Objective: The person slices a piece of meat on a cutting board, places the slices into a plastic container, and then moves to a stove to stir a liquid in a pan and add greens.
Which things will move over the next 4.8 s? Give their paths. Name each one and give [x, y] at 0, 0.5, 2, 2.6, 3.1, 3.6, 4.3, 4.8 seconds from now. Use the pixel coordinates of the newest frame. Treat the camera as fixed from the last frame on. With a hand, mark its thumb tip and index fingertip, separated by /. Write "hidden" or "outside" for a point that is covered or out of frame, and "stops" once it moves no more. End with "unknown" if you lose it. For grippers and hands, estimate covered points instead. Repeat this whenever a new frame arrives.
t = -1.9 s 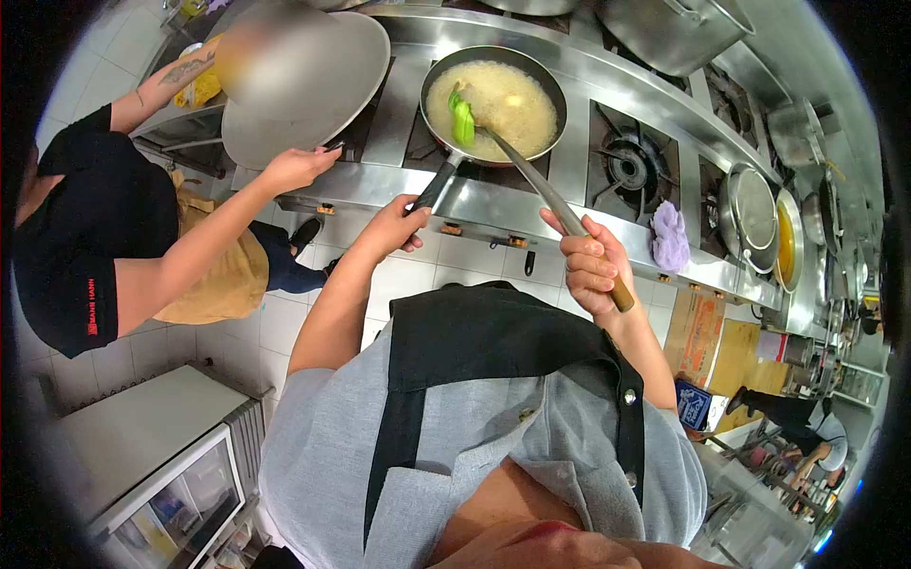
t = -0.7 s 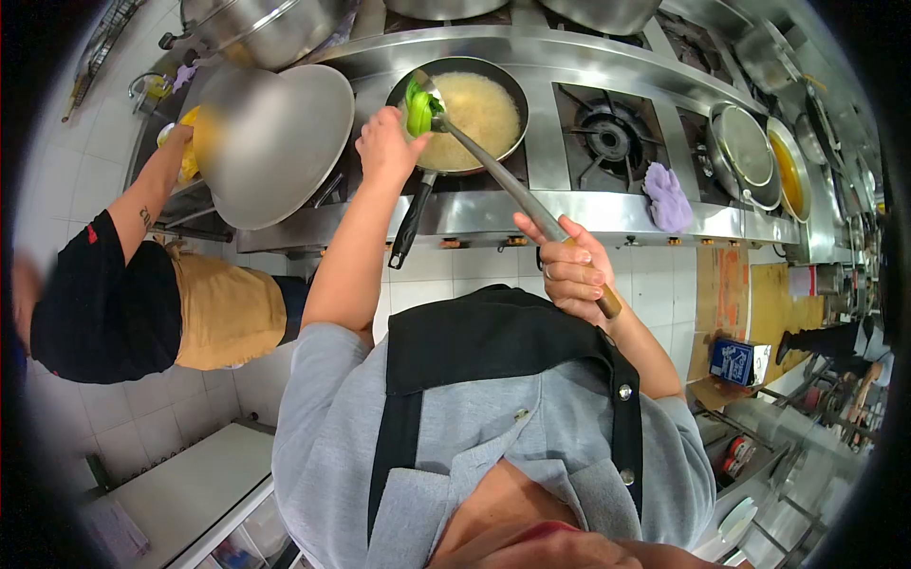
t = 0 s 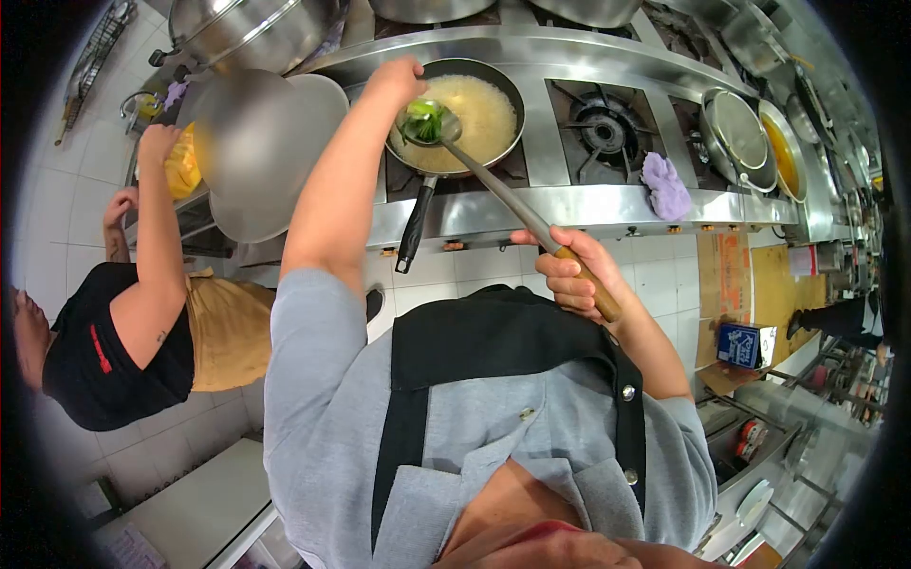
long metal ladle with wooden handle: [504, 193] [596, 242] [753, 525] [829, 377] [566, 165] [526, 153] [516, 173] [544, 175]
bunch of leafy greens: [423, 121] [543, 123] [759, 507] [759, 507] hidden hidden hidden hidden
left hand: [423, 84]/[414, 71] [430, 29]/[440, 16] [753, 375]/[758, 375] [682, 363]/[682, 356] [445, 232]/[436, 212] [423, 230]/[409, 226] stops
right hand: [560, 228]/[523, 239] [610, 287]/[580, 289] [740, 519]/[738, 521] [781, 413]/[790, 393] [595, 244]/[602, 207] [559, 202]/[558, 169] [563, 212]/[551, 192] [591, 217]/[578, 201]

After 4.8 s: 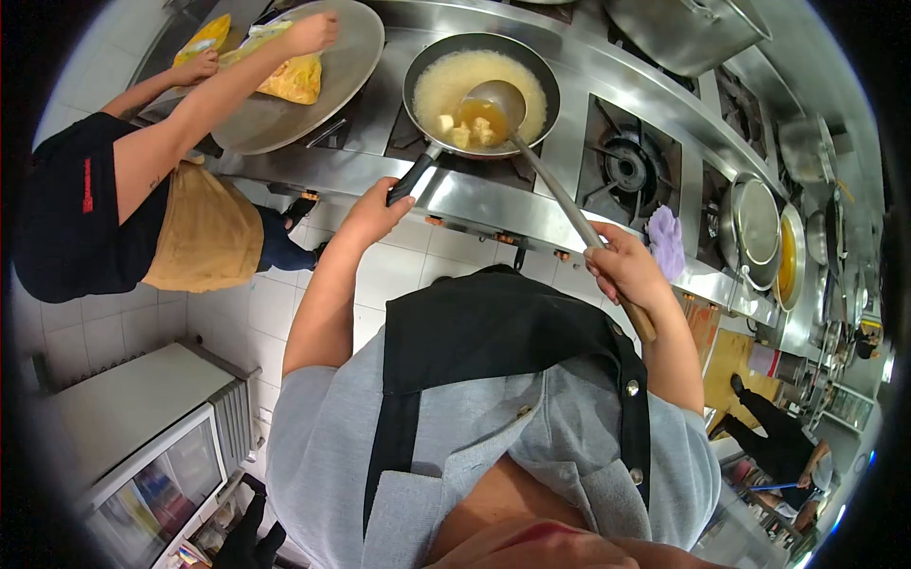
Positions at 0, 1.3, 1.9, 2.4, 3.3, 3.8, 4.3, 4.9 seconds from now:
long metal ladle with wooden handle: [555, 192] [523, 200] [524, 199] [571, 156] [523, 192] [564, 139] [517, 165] [527, 192]
left hand: [412, 202]/[396, 189] [440, 124]/[443, 122] [444, 113]/[445, 111] [380, 192]/[382, 189] [405, 191]/[412, 199] [409, 189]/[418, 196] stops
right hand: [587, 254]/[579, 231] [572, 295]/[572, 250] [570, 291]/[574, 246] [591, 221]/[601, 187] [551, 246]/[544, 224] [584, 212]/[597, 174] [536, 211]/[532, 190] [551, 241]/[542, 221]

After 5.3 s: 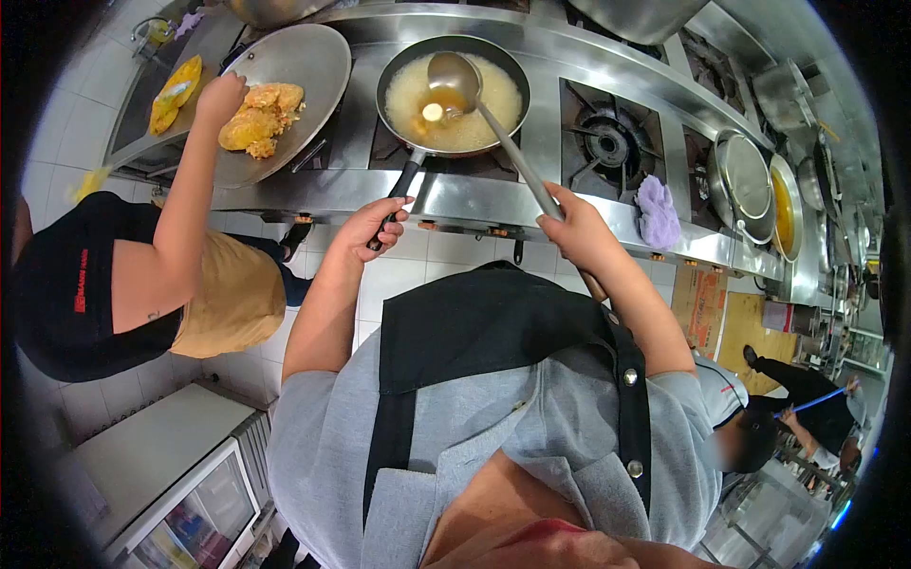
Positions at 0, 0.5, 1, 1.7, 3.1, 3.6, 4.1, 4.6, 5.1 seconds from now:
long metal ladle with wooden handle: [518, 161] [534, 143] [504, 185] [550, 125] outside outside outside [546, 148] [592, 136]
left hand: [401, 200]/[410, 200] [403, 207]/[411, 201] [404, 206]/[411, 202] [407, 201]/[416, 206] [351, 234]/[351, 231] [352, 230]/[356, 226] [362, 223]/[367, 218] [351, 242]/[353, 237] [354, 250]/[346, 239]
right hand: [542, 221]/[546, 187] [556, 196]/[561, 163] [533, 228]/[522, 208] [577, 219]/[588, 171] outside unknown

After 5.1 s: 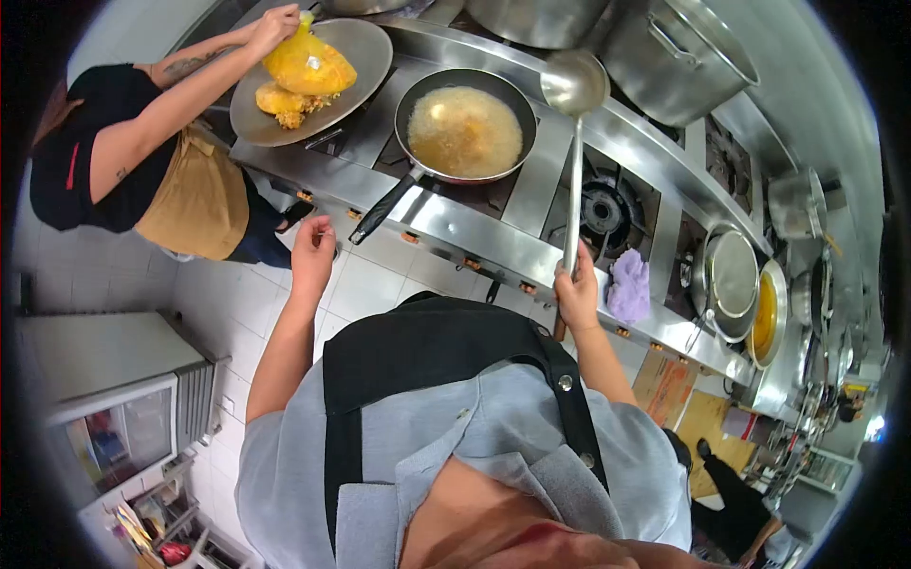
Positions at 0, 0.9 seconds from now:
left hand: [331, 231]/[328, 220] [242, 386]/[245, 386]
right hand: [557, 271]/[572, 240] [480, 273]/[476, 262]

